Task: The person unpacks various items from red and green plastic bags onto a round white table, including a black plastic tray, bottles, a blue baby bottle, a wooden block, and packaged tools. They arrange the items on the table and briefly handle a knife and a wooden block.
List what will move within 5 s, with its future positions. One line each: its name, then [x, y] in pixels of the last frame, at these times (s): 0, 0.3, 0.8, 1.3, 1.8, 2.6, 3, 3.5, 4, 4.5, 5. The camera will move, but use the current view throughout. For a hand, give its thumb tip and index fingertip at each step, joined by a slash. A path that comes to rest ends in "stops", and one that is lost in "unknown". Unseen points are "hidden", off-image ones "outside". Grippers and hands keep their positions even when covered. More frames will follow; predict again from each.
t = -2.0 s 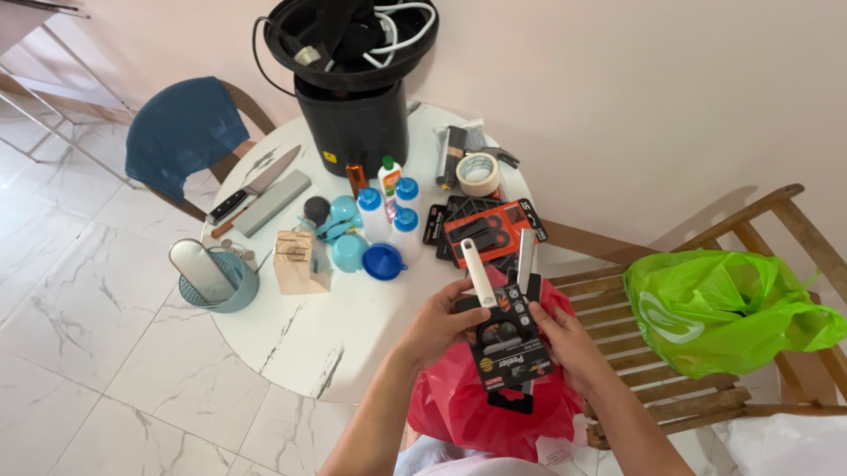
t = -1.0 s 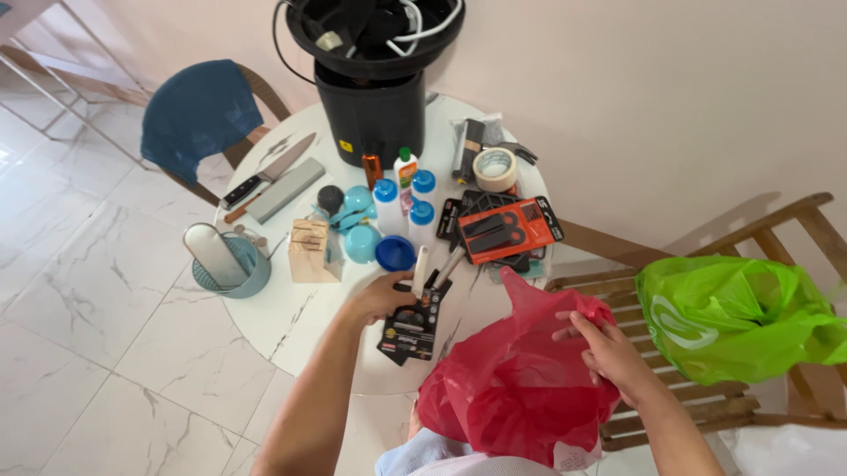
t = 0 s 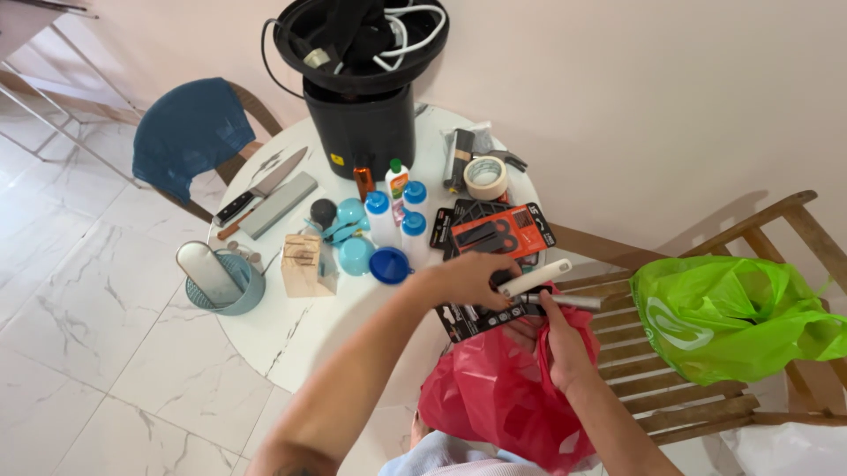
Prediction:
white-handled peeler on black card: [487, 301] [501, 299] [452, 288] [451, 282] [451, 280] [463, 270] [465, 272] [458, 274] [436, 279] [471, 289] [458, 297]
steel knife on cardboard pack: [536, 301] [536, 308] [566, 294] [546, 308] [546, 300] [524, 295] [527, 291] [529, 302] [566, 283] [546, 307] [483, 315]
red plastic bag: [503, 390] [495, 392] [533, 382] [564, 362] [643, 326] [617, 341] [608, 337] [587, 340] [575, 339] stops
left hand: [504, 307]/[515, 279] [495, 312]/[504, 287] [446, 330]/[458, 323] [446, 323]/[459, 317] [447, 321]/[461, 315] [466, 301]/[464, 289] [465, 304]/[465, 290] [459, 292]/[454, 276] [405, 269]/[407, 255] [441, 284]/[438, 277] [427, 306]/[434, 299]
right hand: [545, 294]/[520, 300] [549, 299]/[523, 301] [593, 301]/[565, 295] [549, 326]/[542, 316] [537, 361]/[534, 339] [524, 338]/[540, 306] [523, 329]/[548, 297] [533, 326]/[530, 304] [614, 297]/[583, 300] [572, 304]/[543, 317] [513, 340]/[515, 368]

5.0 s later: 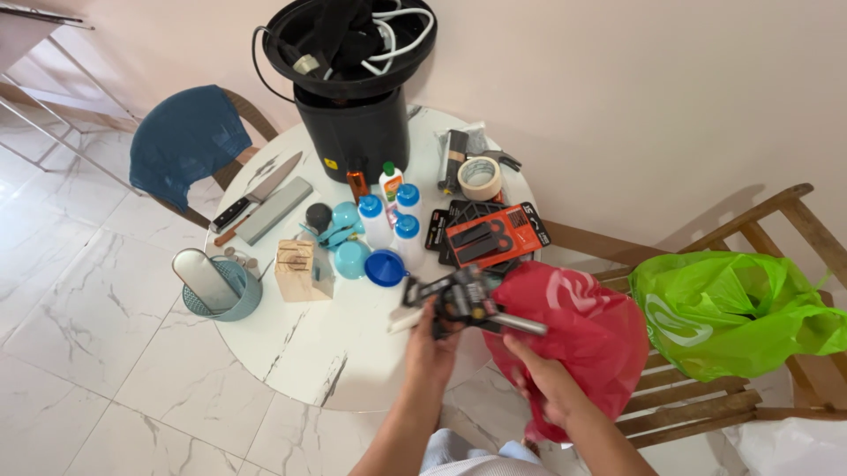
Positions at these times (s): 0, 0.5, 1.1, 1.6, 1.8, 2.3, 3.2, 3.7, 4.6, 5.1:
white-handled peeler on black card: [457, 297] [385, 313] [389, 301] [407, 320] [407, 320] [407, 320] [407, 320] [407, 320] hidden hidden
steel knife on cardboard pack: [483, 315] [406, 315] [418, 302] [432, 315] [432, 315] [432, 315] [432, 315] [432, 315] hidden hidden
red plastic bag: [572, 341] [589, 340] [617, 340] [685, 412] [752, 432] [657, 431] [736, 397] outside outside outside
long paper receipt: hidden [584, 417] [627, 418] [632, 472] outside [661, 448] [694, 458] [664, 418] [771, 216] [775, 303]
small white paper slip: hidden hidden hidden hidden hidden hidden hidden [733, 457] outside outside
left hand: [427, 307]/[434, 300] [368, 319]/[370, 319] [409, 303]/[378, 300] [590, 430]/[588, 382] [646, 468]/[596, 437] [687, 384]/[696, 391] [767, 434]/[736, 438] [721, 392]/[723, 400] [742, 182]/[713, 174] [773, 304]/[766, 290]
right hand: [513, 338]/[515, 367] [599, 346]/[601, 376] [729, 359]/[724, 337] outside outside outside/[748, 437] [721, 446]/[725, 430] outside outside outside

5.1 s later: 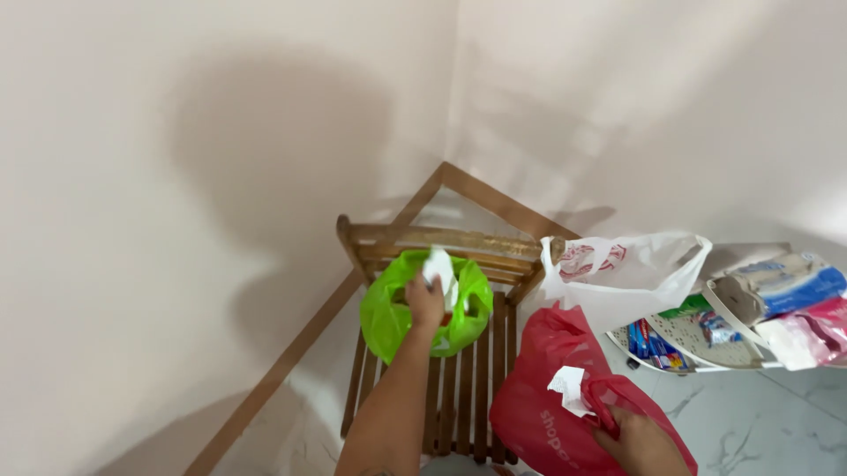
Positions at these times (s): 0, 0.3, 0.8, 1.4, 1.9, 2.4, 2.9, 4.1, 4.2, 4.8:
red plastic bag: [576, 403] [560, 408] [581, 405] [578, 405] [597, 428] [624, 430] [762, 413] [658, 261] [616, 280] [594, 312]
long paper receipt: [439, 275] [466, 307] [463, 320] [463, 320] hidden hidden hidden hidden hidden hidden
small white paper slip: [570, 389] [562, 374] [537, 413] [538, 393] [452, 312] hidden hidden hidden hidden hidden
white plastic bag with red print: [619, 275] [619, 275] [619, 275] [619, 275] [619, 275] [619, 275] [619, 275] [608, 265] [711, 277] [735, 287]
left hand: [440, 276]/[427, 268] [456, 283]/[441, 263] [561, 408]/[549, 386] [543, 384]/[541, 379] [456, 304]/[444, 292] [560, 427]/[529, 325] outside/[724, 431] [623, 298]/[615, 296] [621, 312]/[615, 302] [622, 308]/[613, 299]
right hand: [597, 435]/[605, 423] [578, 417]/[599, 421] [574, 421]/[577, 390] [595, 422]/[596, 399] [604, 431]/[615, 407] [647, 440]/[651, 428] [638, 376]/[644, 373] [722, 261]/[707, 253] [732, 269]/[719, 252] [776, 309]/[755, 312]

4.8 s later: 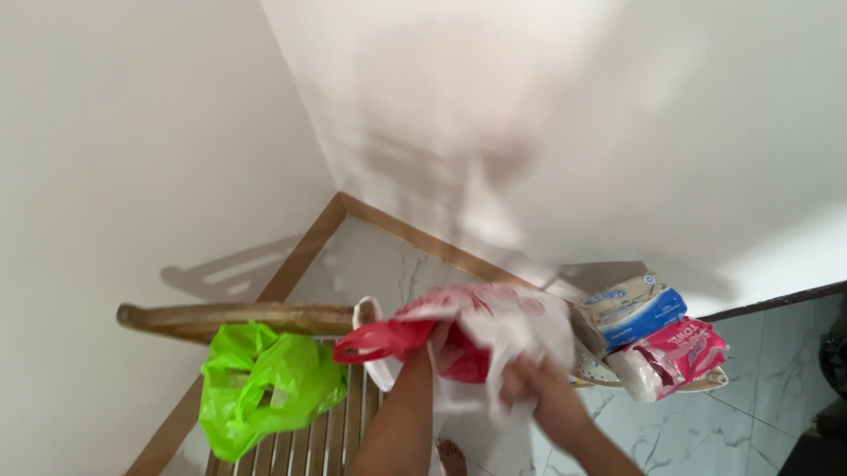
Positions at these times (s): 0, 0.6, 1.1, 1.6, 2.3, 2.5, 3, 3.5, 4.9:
red plastic bag: [423, 346] [434, 321] [434, 321] [434, 321] hidden hidden hidden hidden hidden
white plastic bag with red print: [490, 337] [464, 340] [430, 339] [442, 275] stops
left hand: [448, 340]/[445, 330] [412, 326]/[401, 312] [320, 404]/[309, 395] outside outside outside outside outside outside
right hand: [522, 361]/[513, 361] [521, 314]/[527, 301] [452, 315]/[468, 279] [326, 434]/[312, 391] outside outside outside outside outside

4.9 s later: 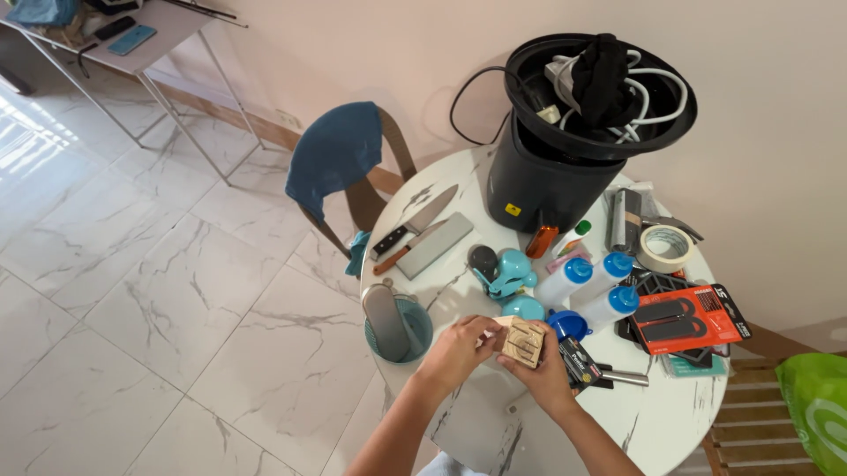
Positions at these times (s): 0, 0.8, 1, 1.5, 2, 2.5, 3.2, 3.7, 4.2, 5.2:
white-handled peeler on black card: [569, 366] [569, 366] [569, 366] [600, 362] [587, 354] [596, 367] stops
steel knife on cardboard pack: [602, 376] [602, 376] [602, 376] [633, 375] [691, 399] [715, 379] [723, 361] [745, 363] [765, 361] [767, 330]
wooden knife block: [519, 341] [550, 339] [540, 323] stops
left hand: [494, 344]/[496, 329] [539, 334]/[544, 317] [544, 351]/[542, 335] [568, 403]/[560, 375] [564, 393]/[559, 378] [573, 400]/[565, 380] [715, 373]/[700, 361] [703, 301]/[690, 314] [742, 291]/[726, 306] [766, 368]/[759, 361]
right hand: [501, 359]/[525, 324] [627, 392]/[639, 373] [644, 399]/[646, 391] [646, 392]/[650, 382] [729, 450]/[738, 445] [731, 435]/[743, 435] [717, 412]/[720, 410] [756, 425]/[770, 432] [762, 414]/[759, 419] [765, 380]/[743, 404]

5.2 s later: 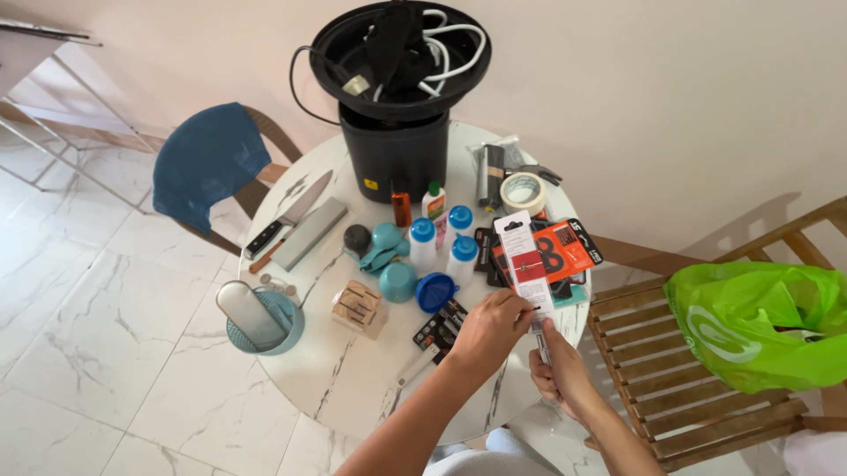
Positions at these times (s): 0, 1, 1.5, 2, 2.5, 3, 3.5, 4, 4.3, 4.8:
steel knife on cardboard pack: [528, 280] [471, 284] [386, 247] [398, 248] [439, 247] [478, 255] [529, 256] [572, 253] [580, 252] [591, 249]
knife with brown wooden handle: [275, 250] [280, 254] [281, 255] [284, 253] [300, 248] [332, 244] [472, 306] [509, 308] [522, 315] [542, 315]
left hand: [529, 317]/[525, 311] [273, 224]/[275, 228] [273, 257]/[272, 256] [277, 267]/[274, 262] [292, 265]/[287, 270] [311, 282]/[314, 260] [445, 343]/[442, 338] [485, 344]/[481, 337] [505, 352]/[498, 333] [529, 351]/[521, 338]
right hand: [552, 324]/[538, 352] [481, 321]/[462, 326] [391, 285]/[383, 289] [401, 287]/[392, 290] [439, 289]/[428, 291] [482, 299]/[467, 306] [530, 299]/[517, 314] [569, 300]/[549, 306] [577, 295]/[565, 314] [583, 292]/[565, 302]

